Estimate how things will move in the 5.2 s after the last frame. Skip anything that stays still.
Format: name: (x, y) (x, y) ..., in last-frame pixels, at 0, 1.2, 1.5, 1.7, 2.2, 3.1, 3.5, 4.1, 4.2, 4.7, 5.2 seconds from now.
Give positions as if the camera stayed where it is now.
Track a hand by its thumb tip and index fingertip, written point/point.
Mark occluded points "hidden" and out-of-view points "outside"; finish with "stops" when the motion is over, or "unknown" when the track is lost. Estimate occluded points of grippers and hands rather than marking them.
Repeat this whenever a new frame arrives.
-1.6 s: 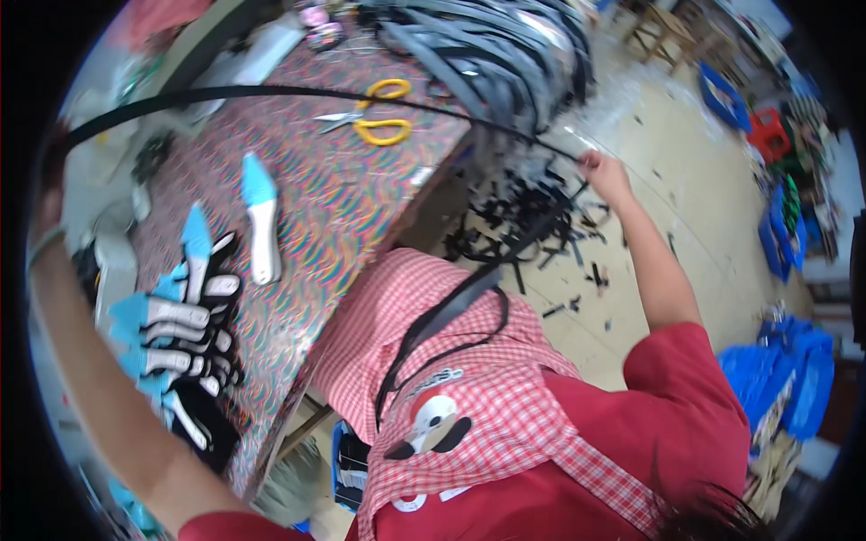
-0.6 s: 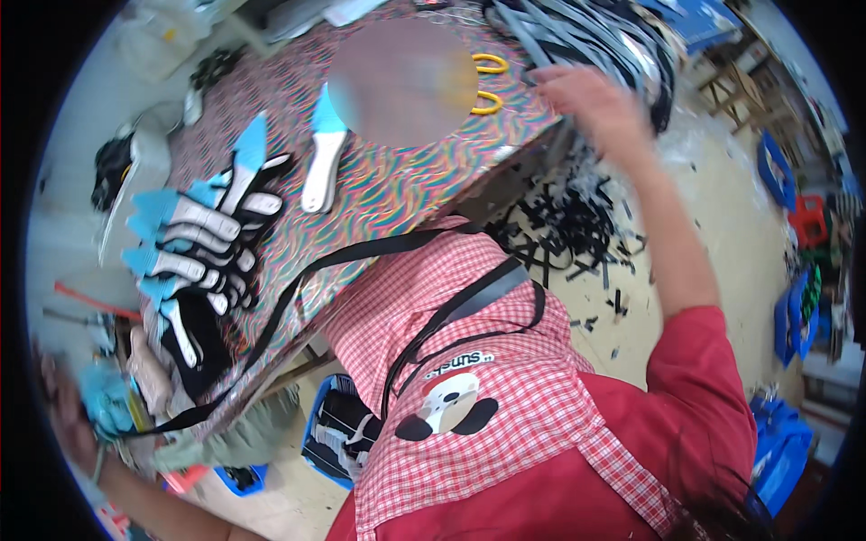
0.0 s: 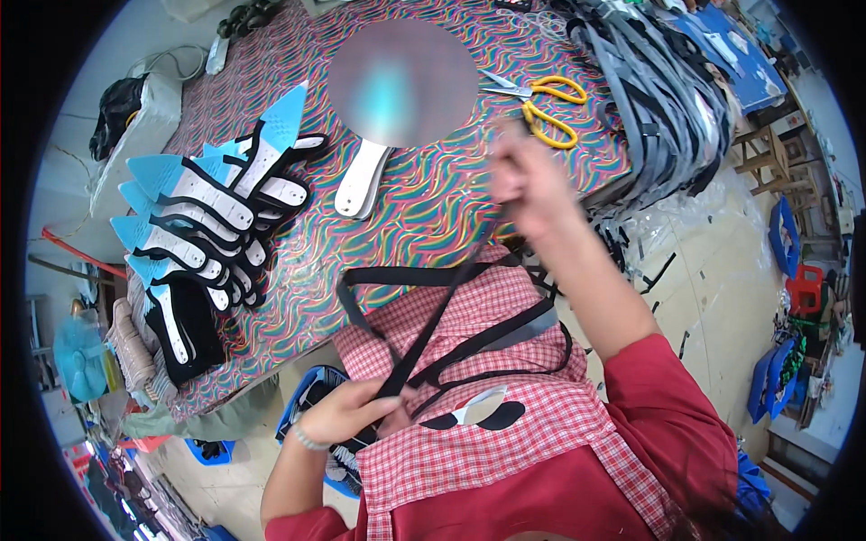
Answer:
long black fabric strip: (426, 331) (466, 300) (414, 355) (390, 299) (369, 305) (328, 297) (356, 278) (347, 282) (343, 292) (378, 291) (342, 279)
blue and white insole: (371, 156) (374, 14) (283, 227) (291, 308) (295, 311) (261, 307) (270, 278) (258, 313) (258, 318) (345, 316) (324, 322)
left hand: (395, 406)/(408, 406) (368, 46)/(383, 65) (327, 248)/(309, 198) (321, 291)/(324, 277) (317, 295)/(309, 279) (236, 295)/(264, 245) (316, 256)/(329, 242) (257, 284)/(294, 273) (238, 292)/(265, 279) (350, 325)/(330, 294) (341, 314)/(342, 281)
right hand: (510, 135)/(491, 125) (408, 197)/(394, 194) (423, 232)/(407, 225) (364, 287)/(357, 279) (335, 284)/(338, 275) (348, 298)/(344, 295) (354, 290)/(360, 273) (364, 281)/(348, 250) (366, 298)/(354, 268) (394, 308)/(381, 277) (370, 294)/(365, 277)

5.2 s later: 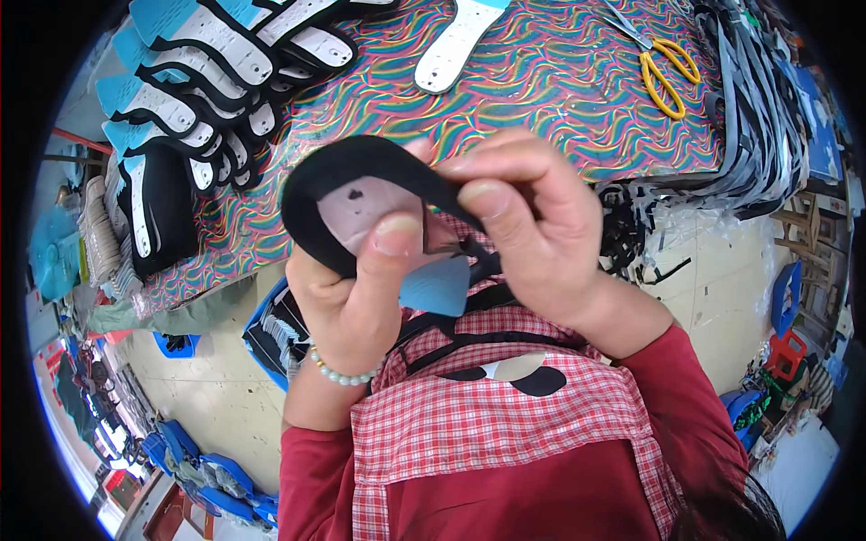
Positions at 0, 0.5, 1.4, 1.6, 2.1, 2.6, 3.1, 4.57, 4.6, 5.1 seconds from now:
long black fabric strip: (406, 165) (394, 206) (390, 206) (417, 245) (468, 175) (453, 170) (481, 264) (517, 192) stops
yellow-handled scissors: (655, 58) (655, 58) (655, 58) (655, 58) (655, 93) (498, 241) (654, 54) stops
blue and white insole: (392, 237) (368, 225) (335, 213) (321, 196) (364, 160) (363, 194) (394, 141) outside stops
blue and white insole: (461, 30) (461, 30) (461, 30) (461, 30) (461, 30) (461, 30) (461, 30) (455, 34) (454, 37) (357, 177)
left hand: (401, 223)/(403, 168) (317, 169)/(374, 153) (406, 224)/(428, 175) (360, 223)/(379, 208) (361, 134)/(396, 118) (358, 161)/(405, 138) (446, 161)/(455, 131) (469, 16)/outside (465, 17)/outside (365, 170)/(372, 137)
right hand: (455, 201)/(450, 171) (432, 234)/(435, 213) (417, 244)/(411, 207) (443, 279)/(425, 229) (656, 103)/(663, 73) (478, 298)/(476, 193) (511, 162)/(515, 151) (503, 126)/(518, 116) stops

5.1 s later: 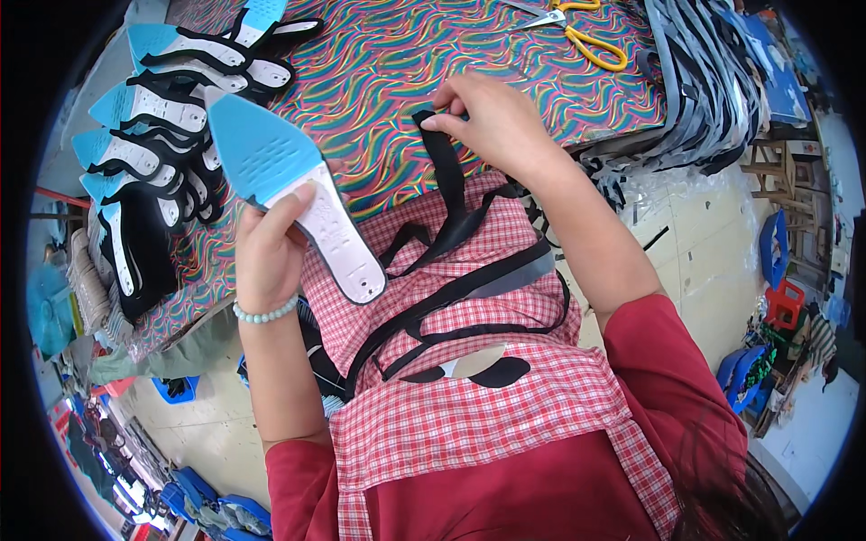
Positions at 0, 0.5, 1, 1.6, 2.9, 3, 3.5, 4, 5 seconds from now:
long black fabric strip: (451, 189) (395, 191) (388, 187) (331, 163) (341, 173) (343, 174) (368, 142) (342, 129) (345, 196)
blue and white insole: (298, 196) (320, 188) (298, 194) (245, 193) (225, 209) (230, 210) (328, 178) (307, 217) (316, 214)
left hand: (301, 188)/(306, 158) (326, 164)/(323, 133) (320, 177)/(309, 144) (209, 161)/(260, 96) (189, 172)/(215, 152) (184, 180)/(206, 162) (326, 194)/(315, 161) (314, 195)/(323, 170) (279, 158)/(330, 131)
right hand: (428, 125)/(444, 109) (369, 149)/(359, 137) (359, 162)/(366, 146) (362, 174)/(350, 180) (371, 209)/(366, 151) (362, 236)/(365, 173) (386, 181)/(384, 144) (361, 110)/(340, 66) (367, 221)/(375, 194)

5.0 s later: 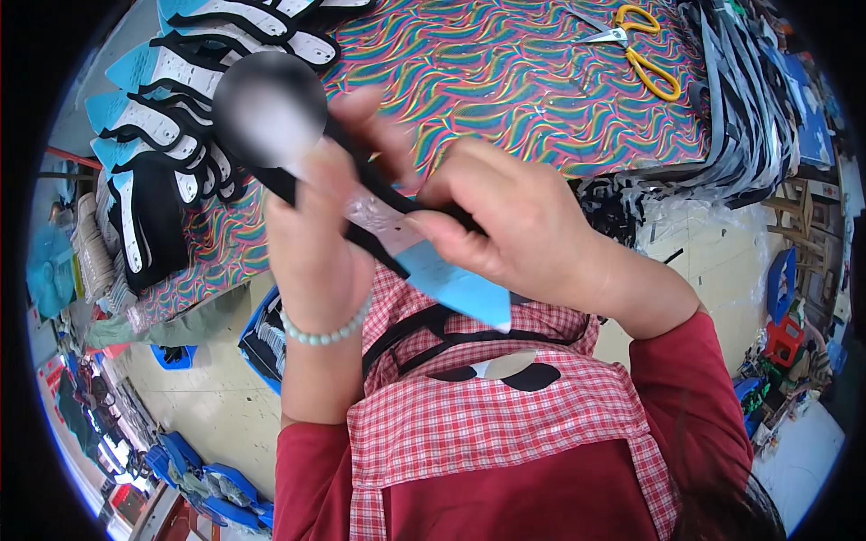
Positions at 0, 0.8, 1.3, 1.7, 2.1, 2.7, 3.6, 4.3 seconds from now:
long black fabric strip: (399, 196) (408, 235) (358, 189) (397, 204) (386, 97) (386, 97) (401, 194) (740, 193)
yellow-handled scissors: (629, 43) (629, 43) (629, 60) (495, 239) (488, 192) (576, 31) stops
blue and white insole: (372, 216) (264, 204) (164, 226) (300, 171) (303, 171) (340, 199) (170, 73) (170, 73)
left hand: (342, 150)/(396, 124) (331, 221)/(351, 192) (146, 210)/(161, 180) (289, 141)/(327, 109) (293, 144)/(336, 118) (138, 194)/(237, 52) (405, 279)/(428, 196) (441, 292)/(443, 261)
right hand: (423, 227)/(435, 200) (430, 257)/(416, 215) (643, 70)/(633, 32) (477, 285)/(464, 170) (470, 218)/(474, 125) (427, 190)/(441, 181) (439, 291)/(434, 267) (854, 277)/(853, 261)

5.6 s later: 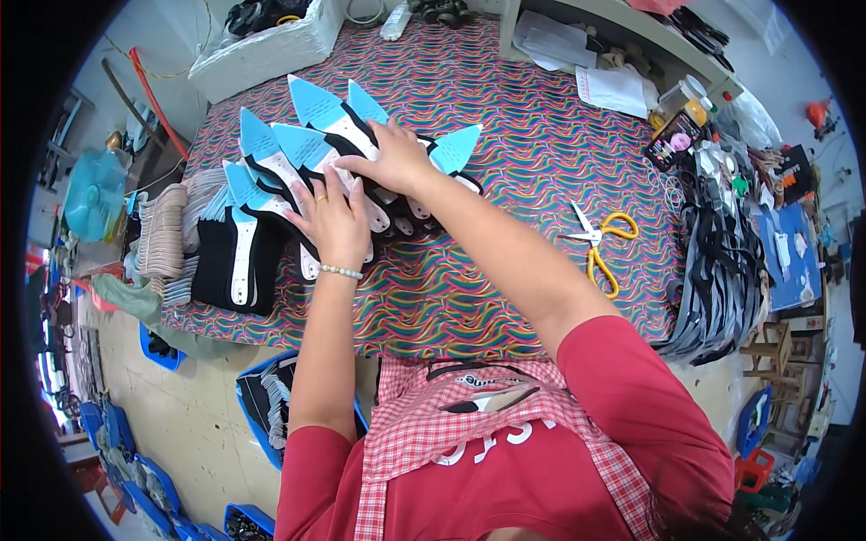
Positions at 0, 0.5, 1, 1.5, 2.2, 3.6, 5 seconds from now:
yellow-handled scissors: (599, 243) (599, 243) (625, 236) (663, 238) stops
blue and white insole with black trim: (449, 156) (449, 156) (449, 156) (534, 161) hidden hidden hidden
stack of black-trimmed insoles: (338, 156) (418, 211) (417, 248) (413, 253) (420, 241) (424, 260) (579, 267)
left hand: (350, 192)/(320, 173) (409, 280)/(382, 252) (397, 283)/(393, 271) (386, 297)/(380, 283) (375, 296)/(320, 270) (385, 339)/(393, 313) (540, 307)/(539, 241)
right hand: (342, 161)/(380, 118) (424, 301)/(437, 233) (610, 248)/(623, 224) (544, 169)/(564, 134) (448, 315)/(446, 243) (498, 275)/(512, 221) (529, 299)/(537, 257)

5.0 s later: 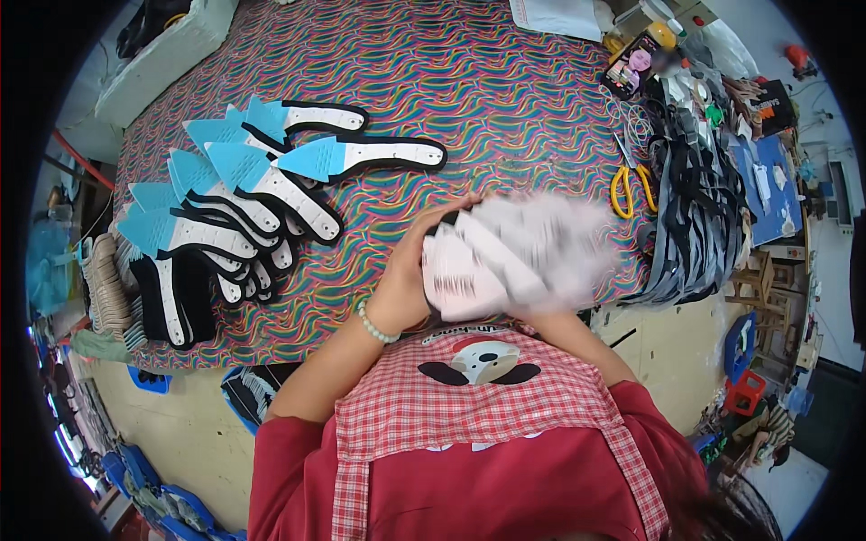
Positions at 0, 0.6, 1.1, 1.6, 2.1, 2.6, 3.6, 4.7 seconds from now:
stack of black-trimmed insoles: (507, 257) (530, 194) (508, 180) stops
blue and white insole with black trim: (359, 154) (359, 154) (357, 137) (330, 79) (295, 151) (274, 145) hidden hidden
bunch of black-trimmed insoles: (216, 210) (216, 210) (216, 210) (205, 212) (217, 202) (227, 184) (383, 263) (344, 231)
left hand: (477, 289)/(464, 212) (521, 223)/(475, 168) (274, 296)/(264, 268) (232, 241)/(193, 248) (245, 219)/(204, 215) (278, 197)/(191, 197) (379, 285)/(330, 203) (342, 246)/(346, 230)
right hand: (469, 273)/(470, 224) (562, 191)/(604, 158) (418, 145)/(410, 118) (365, 98)/(366, 70) (302, 195)/(303, 149) (278, 199)/(286, 168) (400, 301)/(387, 228) (426, 252)/(457, 198)

